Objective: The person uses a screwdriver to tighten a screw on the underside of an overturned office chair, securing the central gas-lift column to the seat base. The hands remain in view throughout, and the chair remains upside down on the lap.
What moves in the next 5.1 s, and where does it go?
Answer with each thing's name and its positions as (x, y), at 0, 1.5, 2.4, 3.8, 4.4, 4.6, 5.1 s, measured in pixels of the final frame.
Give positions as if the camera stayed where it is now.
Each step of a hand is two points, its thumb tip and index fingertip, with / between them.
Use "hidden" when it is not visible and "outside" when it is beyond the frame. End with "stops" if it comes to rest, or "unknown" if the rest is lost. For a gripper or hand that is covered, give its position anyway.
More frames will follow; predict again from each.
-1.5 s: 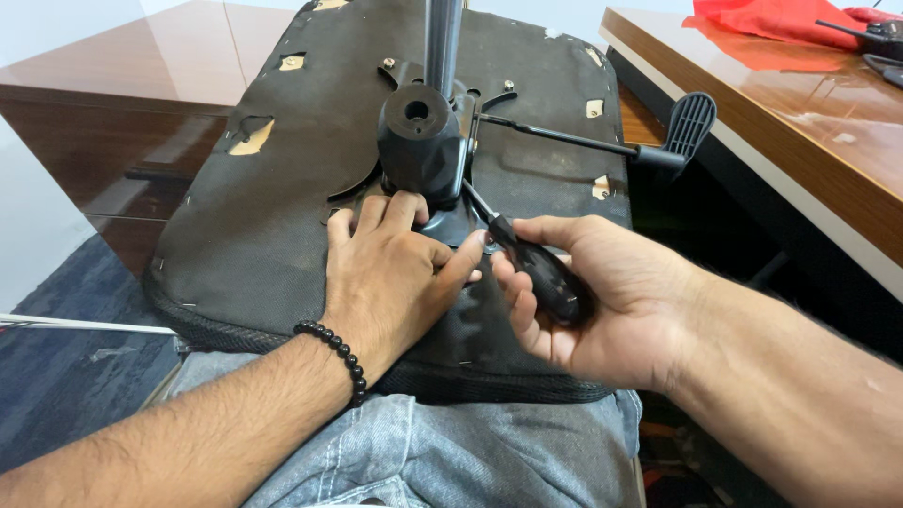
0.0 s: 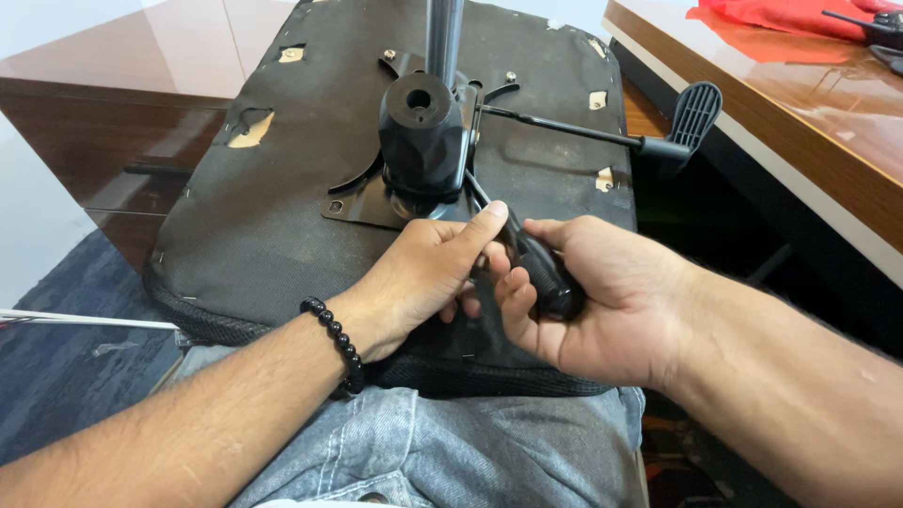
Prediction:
black-handled screwdriver: (523, 250) (513, 252) (503, 249) (517, 256) stops
left hand: (494, 208)/(497, 276) (495, 215)/(482, 277) (493, 201)/(480, 274) (492, 200)/(483, 281) (486, 203)/(481, 290) (485, 204)/(483, 289) (486, 202)/(487, 285)
right hand: (521, 217)/(498, 249) (505, 210)/(486, 265) (504, 221)/(478, 261) (524, 231)/(485, 270) (526, 232)/(483, 261) (511, 209)/(474, 256) (512, 206)/(477, 248)

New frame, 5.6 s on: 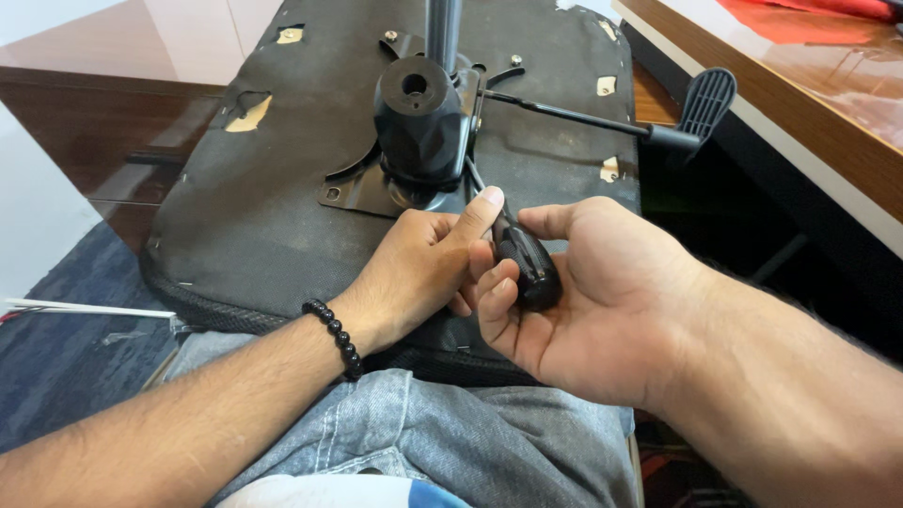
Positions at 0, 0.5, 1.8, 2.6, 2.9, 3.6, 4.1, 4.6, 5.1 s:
right hand: (520, 219)/(483, 246) (521, 216)/(478, 243) (513, 205)/(476, 240) (510, 200)/(476, 229) (531, 213)/(489, 241) (524, 216)/(483, 236) (498, 199)/(469, 229) (520, 214)/(476, 251) (507, 203)/(475, 249)

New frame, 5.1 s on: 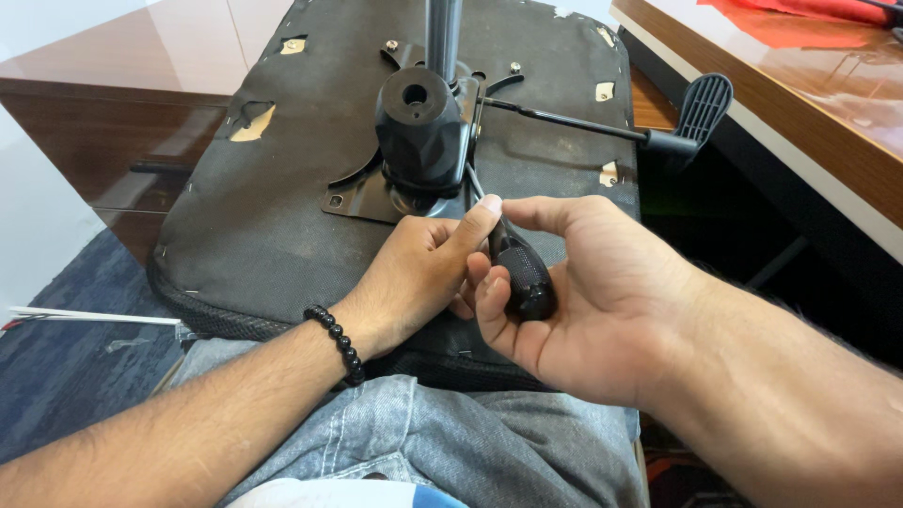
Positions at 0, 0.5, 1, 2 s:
right hand: (503, 212)/(471, 257) (512, 215)/(470, 259) (512, 209)/(474, 257) (517, 225)/(473, 260)

